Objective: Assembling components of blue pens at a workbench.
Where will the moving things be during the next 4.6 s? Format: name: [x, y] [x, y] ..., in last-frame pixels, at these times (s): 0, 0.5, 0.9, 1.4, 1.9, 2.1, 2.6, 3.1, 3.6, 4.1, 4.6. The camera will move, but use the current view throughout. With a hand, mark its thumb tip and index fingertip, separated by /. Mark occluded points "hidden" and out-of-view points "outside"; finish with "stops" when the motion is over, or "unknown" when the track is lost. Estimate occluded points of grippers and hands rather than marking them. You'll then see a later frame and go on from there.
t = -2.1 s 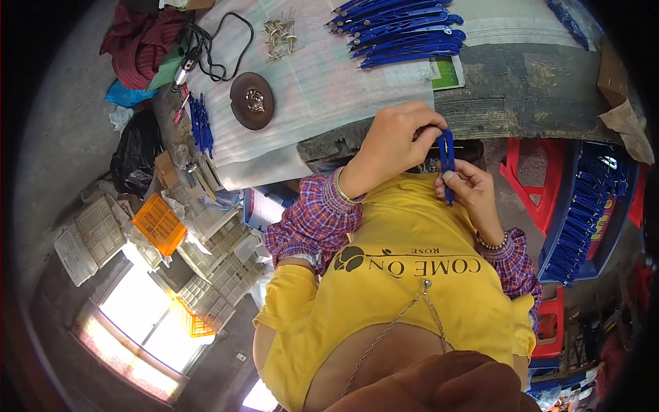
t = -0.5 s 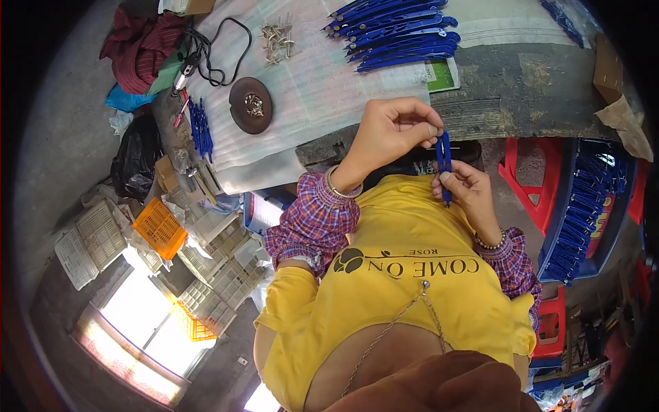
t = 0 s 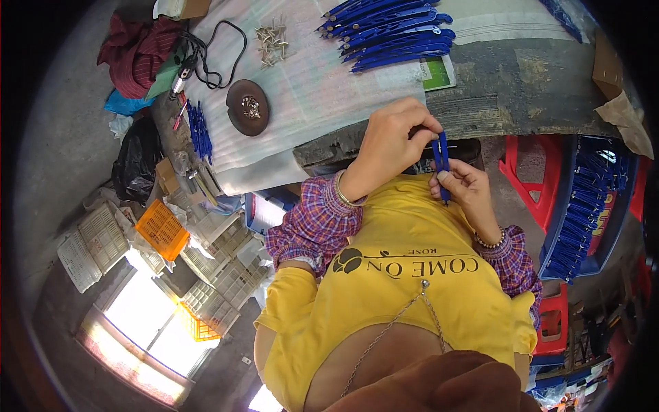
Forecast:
blue two-legged pen assembly: [441, 165] [441, 165] [441, 165] [441, 164] [441, 164] [441, 164] [442, 164] [454, 163] [477, 153] [480, 160] [491, 159]
small wooden-handled hammer: [201, 186] [201, 186] [201, 186] [201, 186] [201, 186] [201, 186] [201, 186] [201, 186] [201, 186] [206, 175] [195, 168]
left hand: [427, 132]/[435, 127] [428, 133]/[434, 128] [429, 133]/[434, 127] [428, 129]/[434, 124] [431, 127]/[437, 124] [432, 127]/[437, 124] [429, 128]/[435, 123] [383, 117]/[390, 111] [249, 160]/[243, 152] [217, 182]/[209, 184] [207, 177]/[208, 173]
right hand: [441, 174]/[433, 165] [440, 174]/[433, 166] [441, 174]/[432, 165] [441, 174]/[432, 165] [440, 174]/[433, 166] [441, 174]/[433, 165] [441, 174]/[432, 164] [451, 173]/[441, 165] [475, 162]/[468, 151] [478, 166]/[474, 154] [486, 168]/[482, 152]

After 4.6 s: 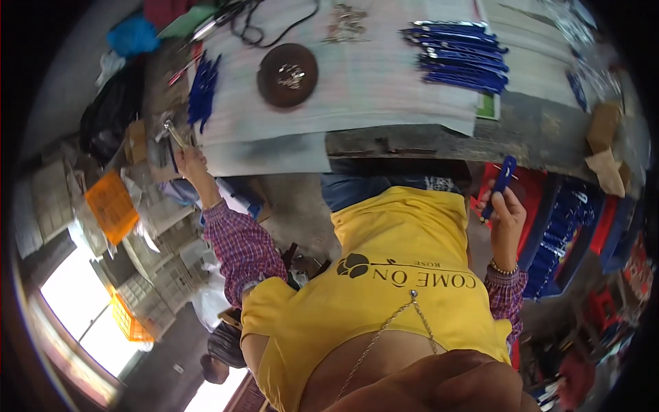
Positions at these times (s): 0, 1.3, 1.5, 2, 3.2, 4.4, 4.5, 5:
blue two-legged pen assembly: [499, 186] [494, 182] [494, 184] [494, 181] [481, 176] [439, 172] [438, 171] [453, 163]
small wooden-handled hammer: [176, 137] [509, 156] [514, 159] [514, 158] [291, 111] [182, 164] stops
left hand: [187, 151]/[188, 148] [472, 161]/[514, 146] [477, 165]/[520, 150] [481, 166]/[520, 150] [314, 131]/[289, 98] [347, 120]/[357, 103] [403, 132]/[415, 119] [429, 139]/[436, 129]
right hand: [496, 193]/[491, 181] [493, 184]/[486, 174] [492, 187]/[485, 177] [492, 183]/[486, 175] [478, 184]/[471, 176] [436, 181]/[427, 175] [437, 183]/[428, 176] [460, 183]/[452, 168]

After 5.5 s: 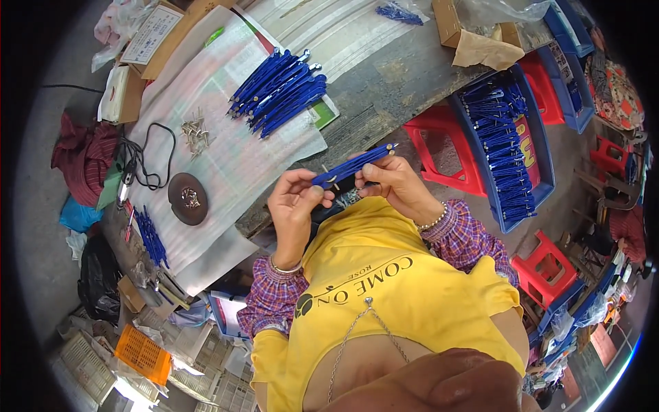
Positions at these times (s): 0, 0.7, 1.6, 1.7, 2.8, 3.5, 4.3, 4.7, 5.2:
blue two-legged pen assembly: [351, 166] [497, 141] [488, 102] [487, 102] hidden hidden hidden hidden hidden
left hand: [318, 187]/[312, 174] [322, 197]/[323, 183] [317, 195]/[320, 183] [317, 195]/[320, 183] [323, 196]/[325, 184] [266, 208]/[268, 202] [162, 242]/[157, 242] [162, 233]/[155, 236] [161, 232]/[155, 233]
right hand: [367, 169]/[351, 164] [499, 132]/[489, 125] [493, 102]/[488, 94] [492, 102]/[487, 94] [505, 127]/[515, 115] [505, 111]/[503, 101] [318, 184]/[310, 189] [307, 188]/[300, 193] [324, 190]/[316, 195]

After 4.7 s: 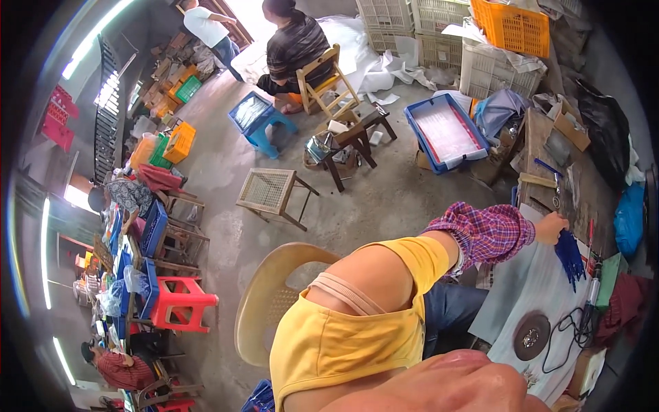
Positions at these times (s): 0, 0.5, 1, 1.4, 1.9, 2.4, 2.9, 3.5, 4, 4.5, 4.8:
slim blue pen part: hidden hidden hidden hidden hidden hidden [528, 338] [481, 364] [437, 381] [429, 389] [447, 369]
left hand: [557, 239]/[564, 231] [558, 237]/[564, 231] [558, 240]/[565, 234] [561, 244]/[568, 239] [561, 251]/[568, 245] [562, 246]/[569, 242] [517, 321]/[518, 325] [454, 361]/[452, 366] [438, 367]/[439, 374] [430, 376]/[436, 383] [455, 364]/[457, 369]
right hand: [439, 372]/[442, 363] [425, 369]/[430, 362] [426, 370]/[431, 362] [421, 370]/[426, 363] [423, 369]/[427, 362] [423, 370]/[428, 363] [427, 376]/[432, 369] [454, 385]/[464, 379] [436, 390]/[438, 386] [421, 403]/[428, 397] [424, 381]/[433, 377]

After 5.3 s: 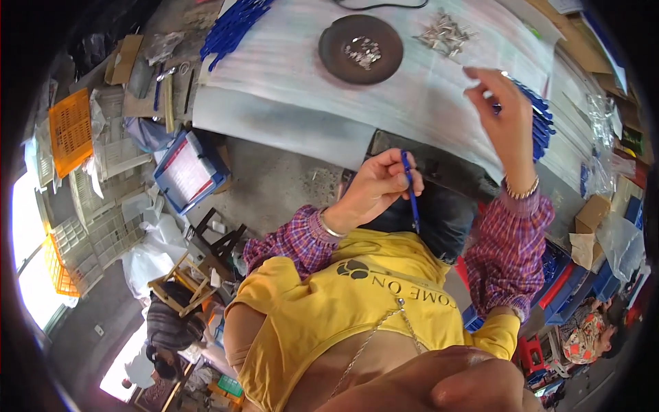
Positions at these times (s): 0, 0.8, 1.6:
slim blue pen part: [411, 191] [420, 188] [441, 167]
left hand: [406, 180]/[408, 167] [415, 179]/[416, 166] [437, 189]/[425, 173]
right hand: [474, 91]/[471, 74] [462, 89]/[454, 71] [448, 179]/[447, 177]

